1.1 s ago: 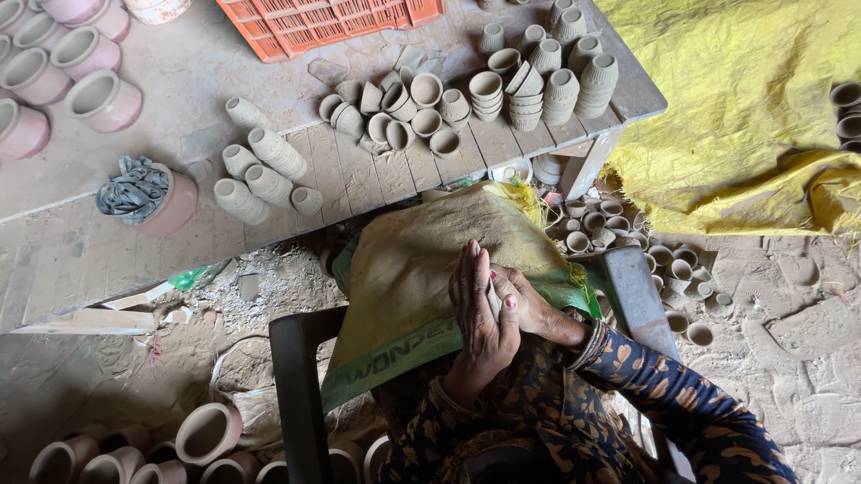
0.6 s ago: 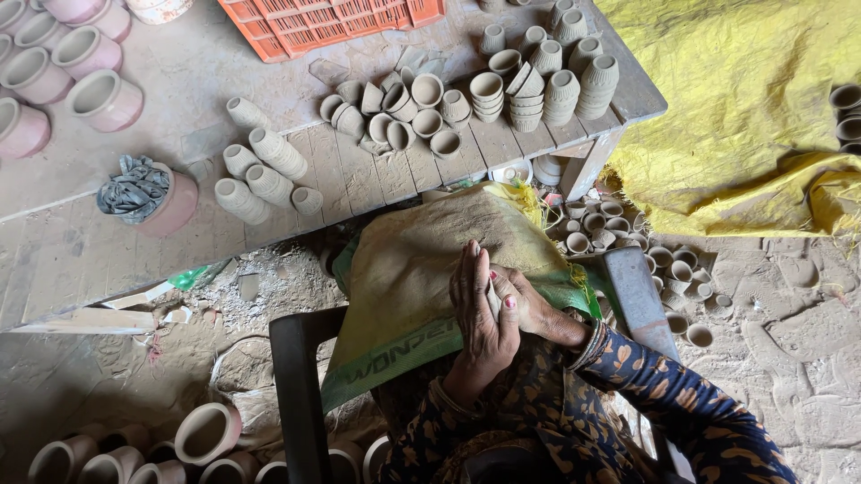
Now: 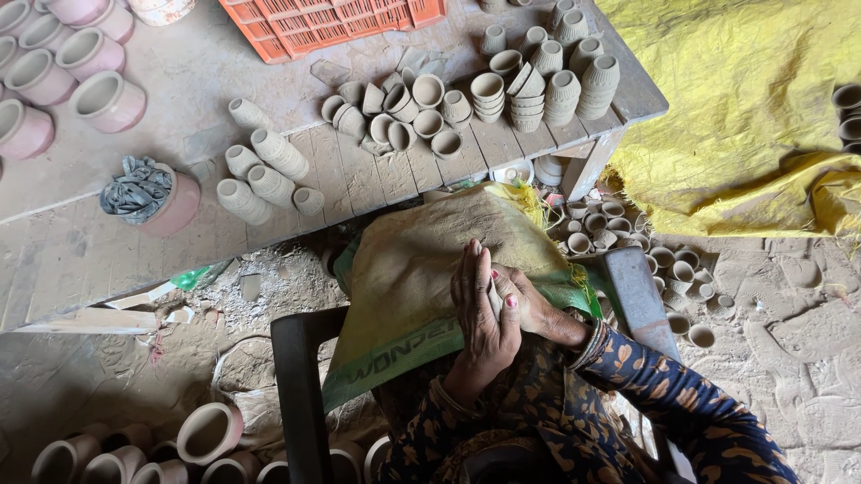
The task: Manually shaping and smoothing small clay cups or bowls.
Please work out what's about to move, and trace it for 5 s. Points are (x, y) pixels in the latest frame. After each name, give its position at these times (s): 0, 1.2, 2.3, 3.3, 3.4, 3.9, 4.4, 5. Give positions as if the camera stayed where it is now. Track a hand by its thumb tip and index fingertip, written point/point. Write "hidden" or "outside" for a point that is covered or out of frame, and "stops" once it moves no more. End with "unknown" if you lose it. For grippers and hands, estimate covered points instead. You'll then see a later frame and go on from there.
flat pale sanding sheet: (494, 298) (462, 257) (471, 278) (507, 289) (520, 291) (496, 267) hidden hidden
left hand: (505, 292)/(481, 246) (464, 272)/(452, 238) (450, 269)/(457, 246) (502, 273)/(504, 250) (519, 275)/(519, 249) (512, 278)/(503, 249) (546, 306)/(553, 267) (511, 262)/(489, 220)
right hand: (492, 274)/(476, 284) (558, 208)/(517, 239) (563, 194)/(520, 225) (553, 214)/(526, 219) (550, 215)/(524, 221) (561, 207)/(535, 215) (501, 284)/(494, 252) (493, 278)/(491, 275)

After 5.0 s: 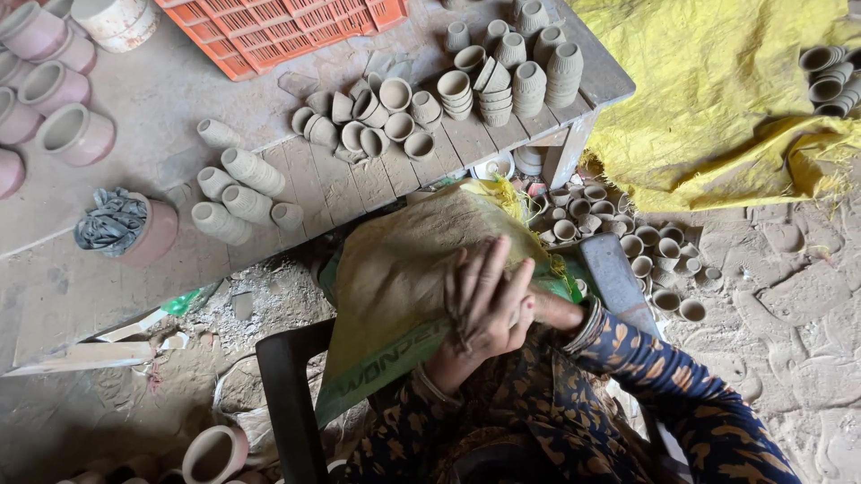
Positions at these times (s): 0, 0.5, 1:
small clay cup: hidden (400, 235) (253, 289)
flat pale sanding sheet: hidden (471, 273) (509, 260)
left hand: (480, 267)/(456, 227) (381, 194)/(396, 183) (211, 283)/(217, 265)
right hand: (471, 281)/(471, 278) (475, 275)/(461, 260) (519, 263)/(517, 244)

